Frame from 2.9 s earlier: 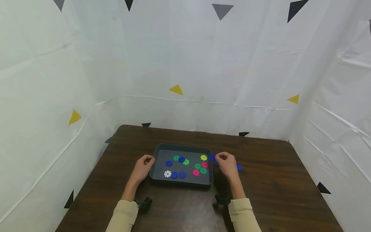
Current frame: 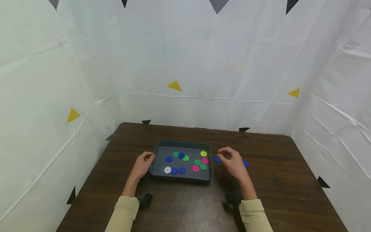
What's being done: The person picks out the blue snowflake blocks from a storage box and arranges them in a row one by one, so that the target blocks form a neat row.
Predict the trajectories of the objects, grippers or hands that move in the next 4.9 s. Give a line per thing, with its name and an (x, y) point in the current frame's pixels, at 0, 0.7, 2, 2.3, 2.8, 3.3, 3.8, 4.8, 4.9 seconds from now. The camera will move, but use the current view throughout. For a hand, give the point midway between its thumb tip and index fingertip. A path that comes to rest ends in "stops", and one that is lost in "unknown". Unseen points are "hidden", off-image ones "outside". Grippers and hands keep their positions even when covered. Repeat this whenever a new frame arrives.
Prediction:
blue snowflake block: (182, 171) (182, 171) (184, 170) (186, 172) (189, 171) (198, 166) (214, 161) (246, 157) (248, 158)
right hand: (218, 152) (188, 163) (187, 168) (189, 167) (193, 167) (201, 163) (217, 158) (248, 157) (250, 158)

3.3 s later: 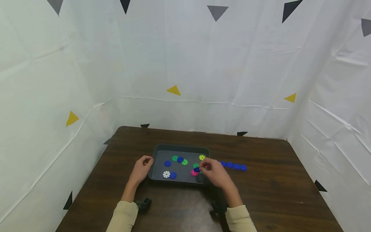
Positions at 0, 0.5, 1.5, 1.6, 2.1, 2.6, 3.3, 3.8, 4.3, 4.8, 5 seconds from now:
blue snowflake block: (197, 169) (213, 164) (245, 161) (247, 162) (252, 167) stops
right hand: (200, 166) (216, 162) (246, 160) (248, 161) (254, 165) (252, 166) (254, 165) (241, 160) (214, 155) (190, 163) (183, 166)

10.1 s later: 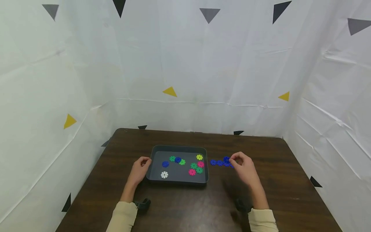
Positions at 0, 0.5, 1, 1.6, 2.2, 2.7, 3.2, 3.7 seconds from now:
blue snowflake block: (227, 159) (241, 160) (254, 164) (256, 169) stops
right hand: (229, 157) (243, 157) (257, 162) (258, 165) (257, 164) (257, 163) (259, 163) (250, 162)

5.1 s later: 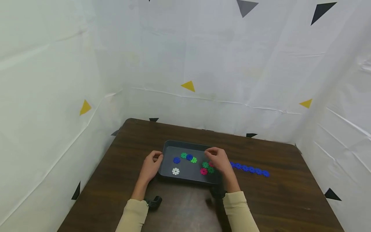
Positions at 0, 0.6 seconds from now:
right hand: (206, 151) (194, 153)

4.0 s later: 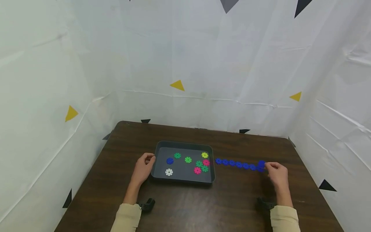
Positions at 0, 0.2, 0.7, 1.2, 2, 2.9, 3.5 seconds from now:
blue snowflake block: (262, 164) (266, 165) (268, 168) stops
right hand: (264, 162) (268, 163) (270, 167) (269, 168) (270, 169) (248, 157) (221, 149)

